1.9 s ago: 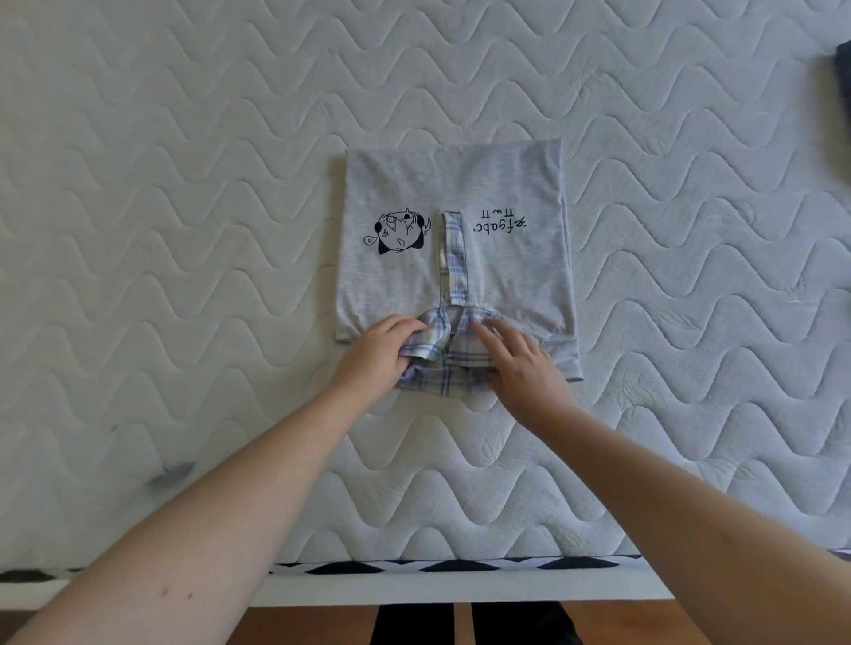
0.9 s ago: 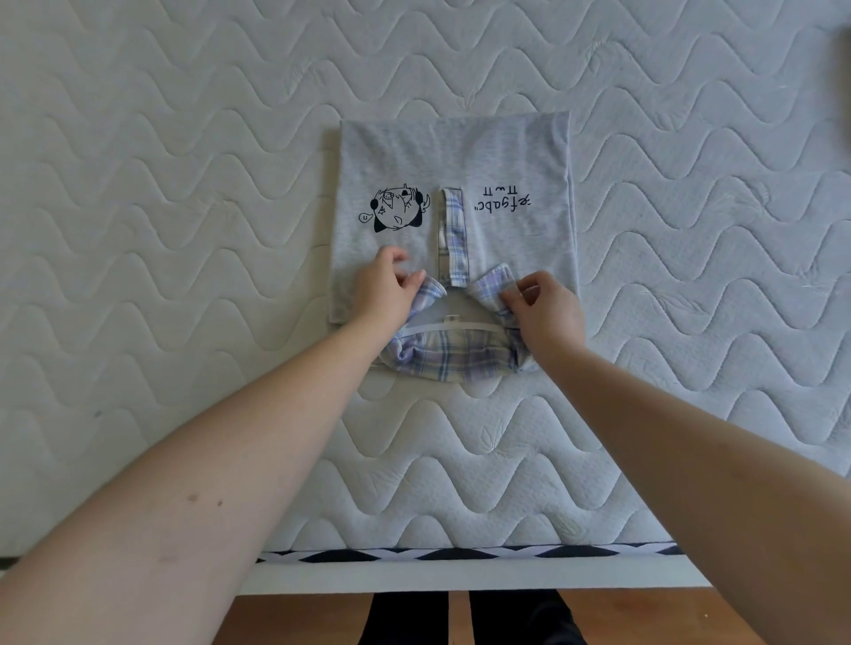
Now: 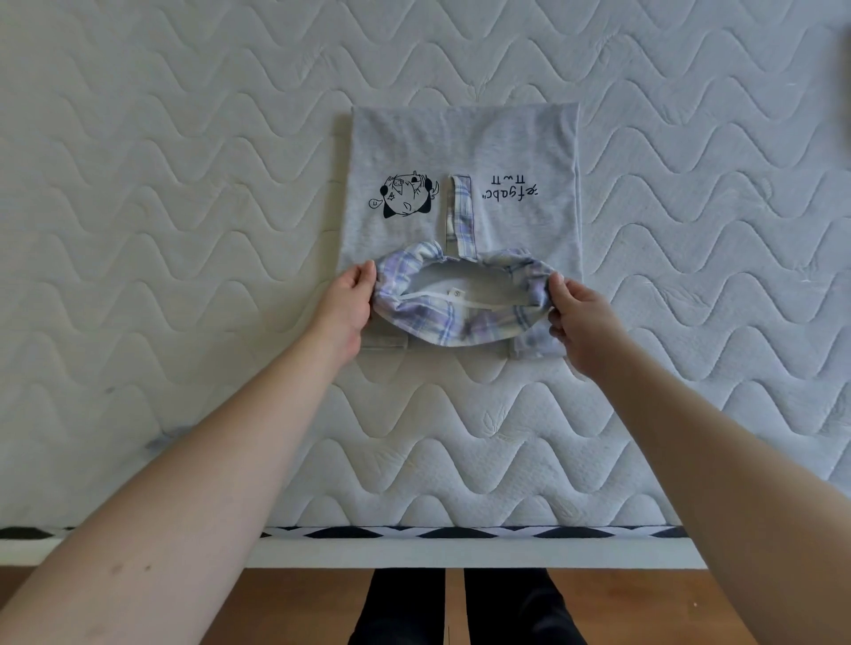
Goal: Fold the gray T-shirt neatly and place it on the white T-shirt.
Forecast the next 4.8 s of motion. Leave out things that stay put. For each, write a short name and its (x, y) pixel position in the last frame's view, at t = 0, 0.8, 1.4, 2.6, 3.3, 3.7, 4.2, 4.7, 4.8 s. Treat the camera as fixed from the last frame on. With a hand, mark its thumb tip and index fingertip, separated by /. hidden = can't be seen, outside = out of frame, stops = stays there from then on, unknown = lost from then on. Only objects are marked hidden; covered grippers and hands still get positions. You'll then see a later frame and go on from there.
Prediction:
left hand: (373, 264)/(386, 276) (398, 347)/(410, 331) (381, 318)/(391, 315) (398, 333)/(362, 305) (393, 349)/(373, 302) (412, 331)/(412, 311) (502, 274)/(488, 268) (474, 273)/(469, 270) (474, 270)/(467, 271)
right hand: (551, 276)/(538, 294) (507, 355)/(500, 324) (533, 339)/(529, 322) (437, 274)/(445, 257) (435, 272)/(452, 268) (515, 277)/(526, 268) (532, 303)/(531, 300) (510, 319)/(511, 323) (512, 319)/(516, 323)

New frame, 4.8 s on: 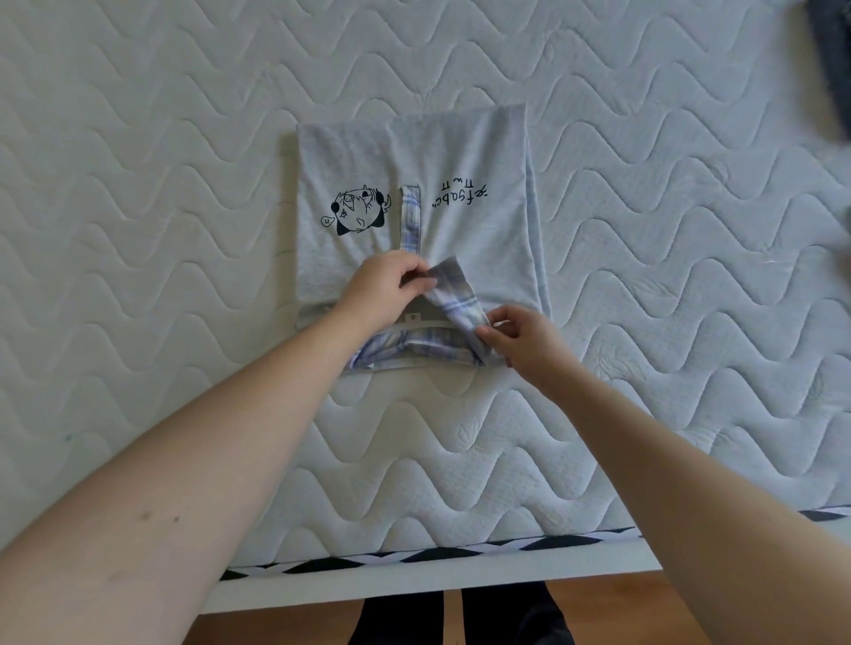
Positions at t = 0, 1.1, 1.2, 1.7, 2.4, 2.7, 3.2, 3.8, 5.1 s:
gray T-shirt with plaid collar: (419, 237) (415, 238) (416, 239) (414, 238) (416, 237) (418, 240) (419, 241) (421, 255) hidden
left hand: (431, 280)/(425, 283) (374, 363)/(399, 342) (375, 369)/(399, 350) (370, 336)/(373, 295) (310, 284)/(298, 291) (318, 298)/(298, 296) (323, 309)/(301, 306) (303, 296)/(303, 306) unknown
right hand: (476, 327)/(481, 330) (490, 350)/(468, 340) (496, 353)/(473, 342) (480, 338)/(477, 296) (521, 279)/(530, 290) (536, 285)/(546, 296) (519, 295)/(543, 309) (580, 274)/(566, 304) unknown

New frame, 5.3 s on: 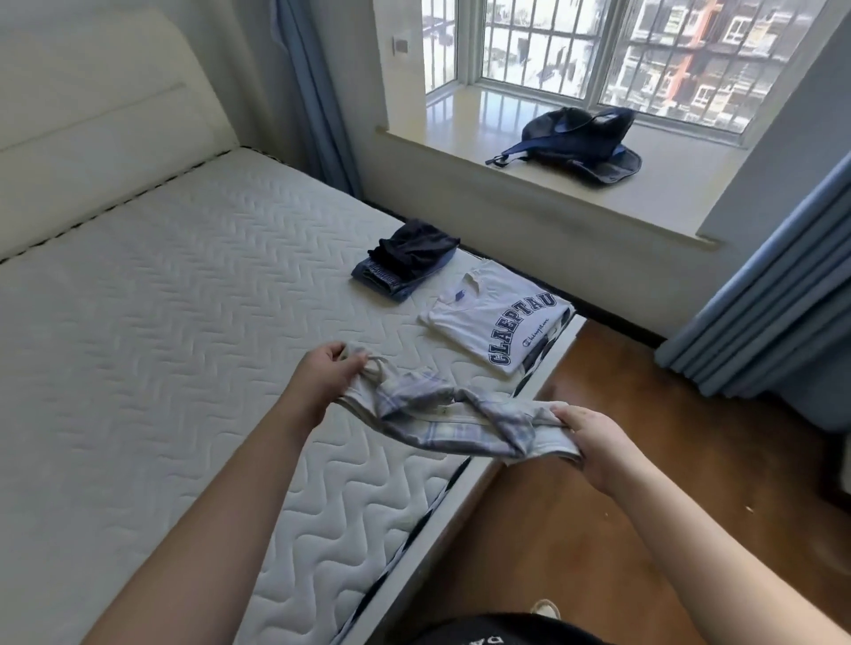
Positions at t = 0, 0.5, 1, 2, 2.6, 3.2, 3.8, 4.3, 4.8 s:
gray T-shirt with plaid collar: (455, 415) (544, 369) (524, 294) (514, 286) (500, 309) (504, 301) (503, 317) stops
left hand: (365, 358)/(366, 360) (477, 306)/(478, 302) (460, 249)/(458, 252) (464, 283)/(458, 285) (450, 314)/(445, 315) (464, 307)/(457, 306) (494, 361)/(484, 380) (528, 379)/(521, 398) (524, 366)/(525, 386)
right hand: (551, 417)/(538, 419) (622, 370)/(612, 374) (592, 286)/(587, 286) (543, 316)/(541, 318) (527, 346)/(529, 355) (466, 300)/(444, 291) (455, 317)/(454, 317) (460, 322)/(461, 318) (467, 314)/(472, 308)

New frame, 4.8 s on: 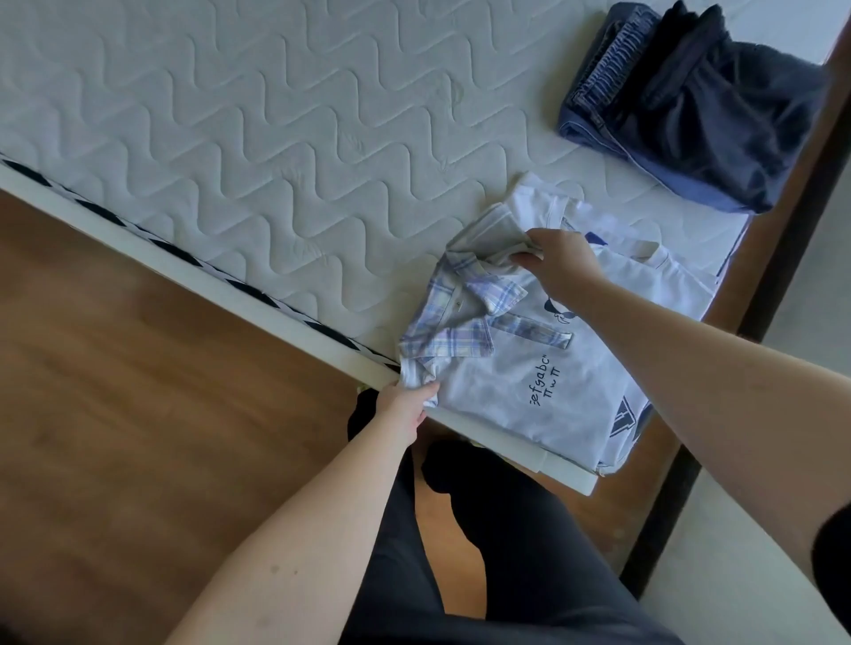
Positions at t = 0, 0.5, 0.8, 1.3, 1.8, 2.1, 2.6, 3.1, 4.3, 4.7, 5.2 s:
gray T-shirt with plaid collar: (532, 339) (580, 327) (686, 342) (602, 386) (560, 326) (554, 326) (558, 324) (560, 325) (571, 319) stops
left hand: (438, 381)/(416, 386) (485, 380)/(482, 356) (526, 328)/(521, 302) (501, 255)/(509, 238) (531, 199)/(533, 193) (526, 212)/(513, 191) (544, 202)/(538, 201) (532, 210)/(516, 196) (453, 348)/(432, 345) (486, 332)/(493, 307) (527, 362)/(542, 321)
right hand: (511, 255)/(532, 263) (685, 265)/(687, 267) outside (763, 427)/(780, 419) (692, 305)/(696, 300) (687, 303)/(687, 298) (691, 284)/(686, 288) (713, 289)/(694, 299) (614, 429)/(620, 438) (597, 377)/(629, 357) (549, 351)/(563, 324)

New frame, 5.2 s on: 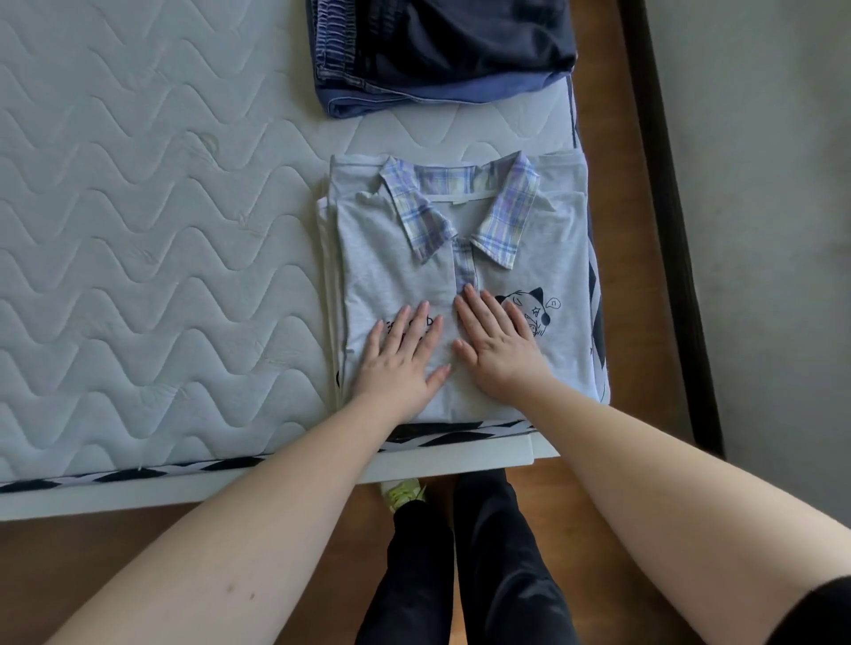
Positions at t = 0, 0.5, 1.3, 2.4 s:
stack of folded black pants and blue jeans: (443, 40) (443, 40) (442, 61) (453, 104)
left hand: (448, 363)/(436, 312) (401, 189)/(395, 166) (364, 36)/(350, 58) (345, 88)/(314, 69)
right hand: (458, 339)/(460, 300) (507, 160)/(512, 121) (511, 31)/(551, 37) (531, 52)/(573, 63)

